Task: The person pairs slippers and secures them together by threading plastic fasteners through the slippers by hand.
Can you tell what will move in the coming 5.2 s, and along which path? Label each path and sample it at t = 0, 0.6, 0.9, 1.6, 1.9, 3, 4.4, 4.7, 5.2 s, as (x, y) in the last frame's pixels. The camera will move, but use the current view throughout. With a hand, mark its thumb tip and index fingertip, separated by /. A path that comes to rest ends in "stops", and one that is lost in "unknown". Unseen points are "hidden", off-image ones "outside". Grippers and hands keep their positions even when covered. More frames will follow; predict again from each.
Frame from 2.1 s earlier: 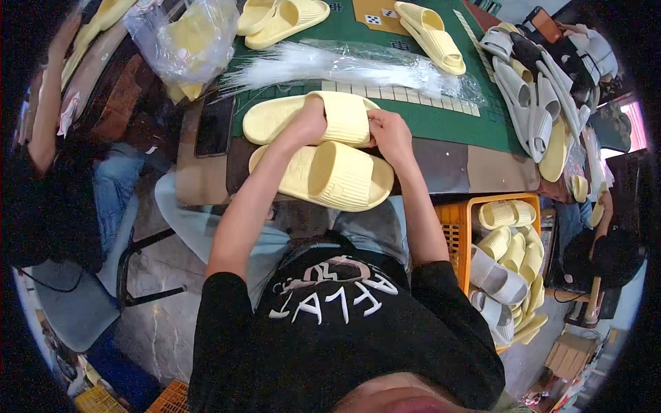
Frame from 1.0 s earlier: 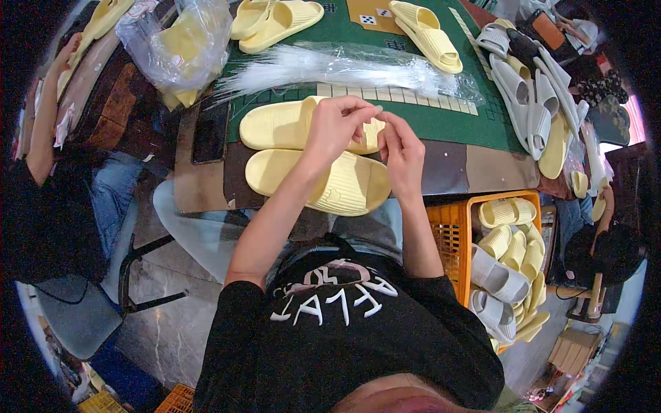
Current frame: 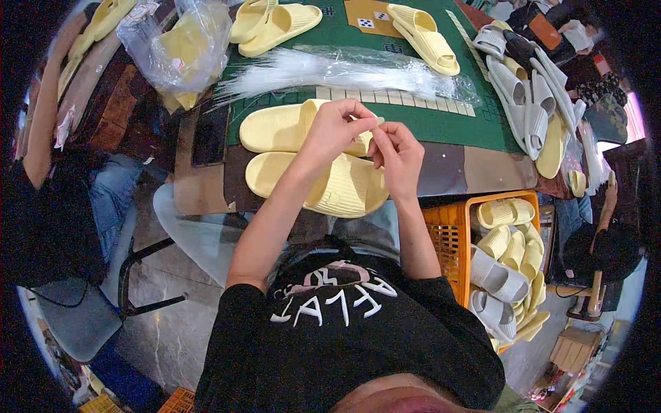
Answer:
yellow slipper: (302, 127) (302, 127) (302, 127) outside outside (120, 1) stops
yellow slipper: (325, 185) (325, 185) (325, 185) outside (107, 8) (89, 27) stops
yellow slipper: hidden hidden hidden hidden hidden hidden (362, 130) (359, 131) (347, 163)
yellow slipper: hidden hidden hidden hidden hidden hidden (403, 109) (409, 114) (402, 154)
left hand: (376, 121)/(371, 124) (367, 132)/(369, 122) (309, 160)/(314, 131) (120, 11)/outside unknown
right hand: (376, 130)/(373, 133) (384, 131)/(379, 135) (415, 134)/(407, 129) (411, 144)/(404, 142) (407, 145)/(400, 142) (488, 232)/(498, 234) (359, 181)/(352, 169) (404, 175)/(404, 163) (435, 148)/(427, 145)

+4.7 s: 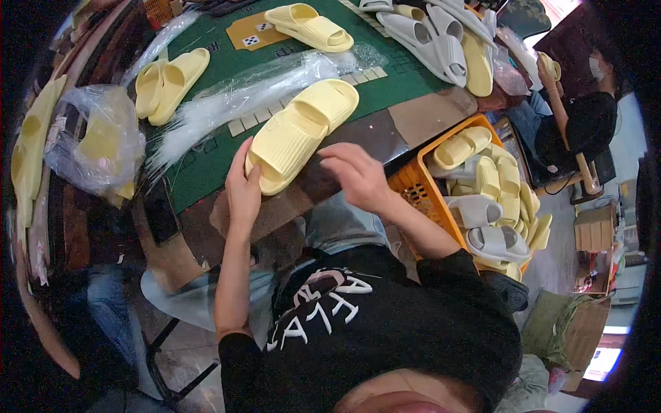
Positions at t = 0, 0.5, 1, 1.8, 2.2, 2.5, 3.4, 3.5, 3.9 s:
yellow slipper: (284, 147) (283, 181) (260, 189) (246, 208) (255, 195) (254, 196) (262, 192) stops
yellow slipper: (322, 107) (331, 148) (333, 125) (260, 147) (254, 141) (247, 145) (252, 144) stops
left hand: (256, 167)/(248, 141) (249, 185)/(251, 157) (230, 221)/(230, 193) (267, 202)/(242, 175) (285, 177)/(261, 147) (287, 173)/(258, 144) (216, 100)/(207, 93) (218, 97)/(214, 93) (169, 116)/(165, 120)
right hand: (338, 169)/(330, 159) (359, 128)/(352, 128) (378, 109)/(371, 109) (311, 139)/(308, 123) (292, 140)/(284, 121) stops

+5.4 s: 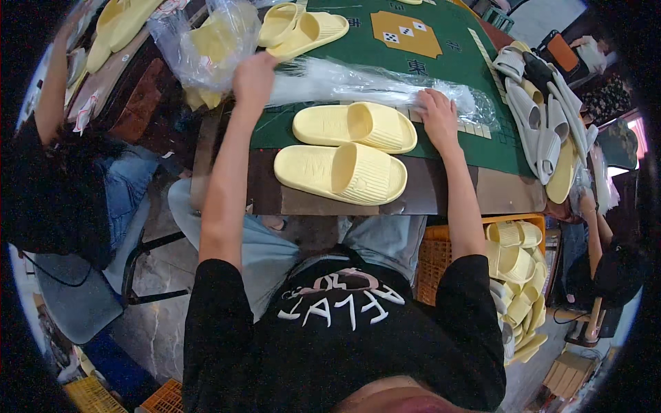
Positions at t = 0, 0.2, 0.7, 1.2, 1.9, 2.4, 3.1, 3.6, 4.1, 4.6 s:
thin clear plastic fastener: (281, 62) (259, 60) (203, 55) (209, 68) (273, 127) (278, 184) (334, 164) (411, 170) (412, 161) (409, 150)
left hand: (272, 57)/(268, 60) (246, 50)/(247, 51) (184, 39)/(183, 41) (190, 60)/(196, 62) (264, 117)/(269, 127) (275, 135)/(276, 146) (336, 158)/(335, 169) (262, 112)/(277, 116) (317, 119)/(314, 123) (359, 133)/(367, 128)
right hand: (423, 111)/(423, 94) (421, 113)/(422, 95) (423, 113)/(421, 95) (415, 110)/(416, 93) (429, 132)/(429, 123) (395, 182)/(395, 175) (390, 188)/(391, 182) (427, 171)/(430, 169) (428, 133)/(423, 137) (404, 129)/(401, 130)

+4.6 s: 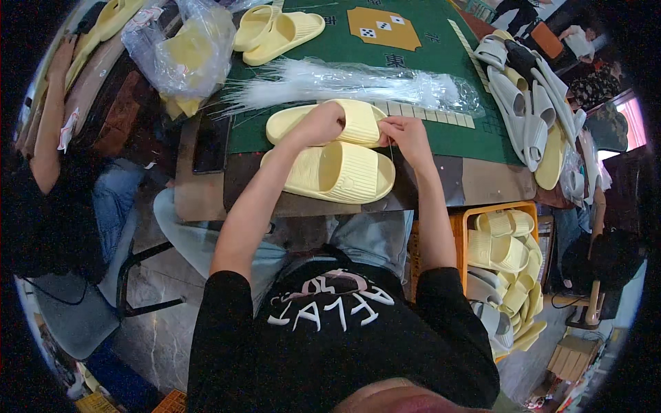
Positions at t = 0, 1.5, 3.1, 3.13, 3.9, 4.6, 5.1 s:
yellow slipper: (336, 123) (318, 122) stops
thin clear plastic fastener: (390, 145) (381, 137) (381, 136) (383, 136) (372, 131) stops
left hand: (339, 130)/(347, 125) (373, 120)/(376, 127) (381, 128)/(380, 131) (380, 128)/(379, 131) (369, 124)/(370, 129) stops
right hand: (384, 123)/(381, 125) (386, 141)/(384, 142) (392, 142)/(389, 142) (389, 143)/(386, 142) (374, 141)/(373, 143) stops

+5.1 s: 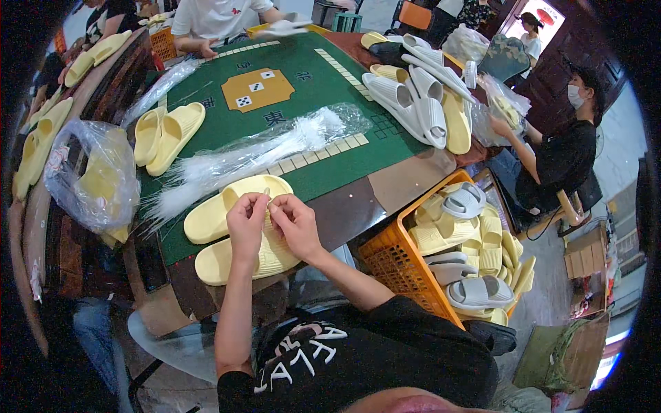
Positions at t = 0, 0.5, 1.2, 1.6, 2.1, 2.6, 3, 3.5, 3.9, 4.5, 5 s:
yellow slipper: (258, 256) (258, 256) (261, 256) (78, 155) (28, 193) (25, 188) (25, 188) (25, 188) (25, 188) hidden hidden
yellow slipper: (224, 211) (224, 211) (248, 213) (99, 128) (40, 157) (39, 155) (39, 155) (39, 155) (39, 155) hidden hidden
light grey slipper: (463, 201) (463, 201) (463, 201) (463, 201) (463, 201) (463, 201) (456, 199) (474, 195) (280, 217) (224, 247) (238, 267)
light grey slipper: hidden hidden hidden hidden hidden hidden (468, 191) (490, 183) (346, 211) (328, 161) (252, 214)
left hand: (264, 196)/(267, 200) (261, 203)/(262, 197) (255, 232)/(255, 224) (43, 157)/(42, 143) (38, 148)/(33, 138) (223, 243)/(223, 233) (226, 246)/(226, 237) (228, 248)/(228, 240) (272, 269)/(277, 256) (253, 287)/(234, 284) (257, 257)/(245, 242)
right hand: (272, 206)/(272, 209) (280, 203)/(278, 204) (335, 185)/(328, 182) (334, 185)/(327, 183) (336, 187)/(329, 185) (428, 179)/(427, 175) (453, 203)/(474, 205) (472, 208)/(480, 204) (382, 205)/(382, 180) (383, 155)/(377, 144) (299, 183)/(287, 179)

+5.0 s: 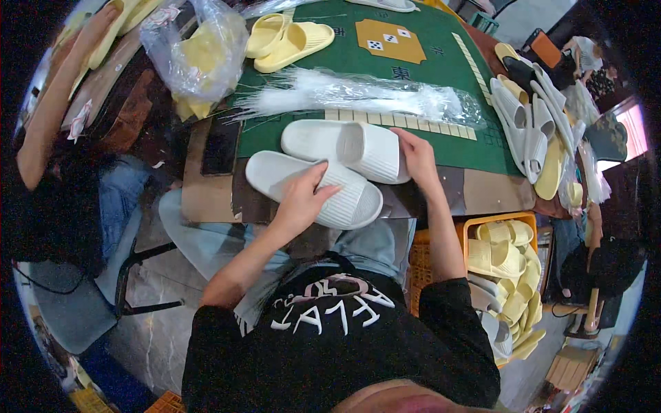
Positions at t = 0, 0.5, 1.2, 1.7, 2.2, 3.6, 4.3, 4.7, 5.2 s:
thin clear plastic fastener: hidden hidden (303, 61) (268, 72) (194, 101) (327, 172) (327, 170) (367, 192) (314, 161)
left hand: (338, 188)/(332, 169) (280, 82)/(278, 80) (299, 47)/(297, 47) (255, 63)/(250, 61) (168, 81)/(166, 87) (340, 188)/(347, 180) (336, 187)/(342, 182) (332, 171)/(337, 164) (266, 126)/(277, 127)
right hand: (404, 142)/(394, 133) (405, 145)/(399, 135) (399, 151)/(393, 142) (398, 150)/(392, 142) (398, 151)/(392, 142) (362, 205)/(361, 199) (364, 203)/(360, 197) (378, 200)/(382, 197) (448, 172)/(446, 179)

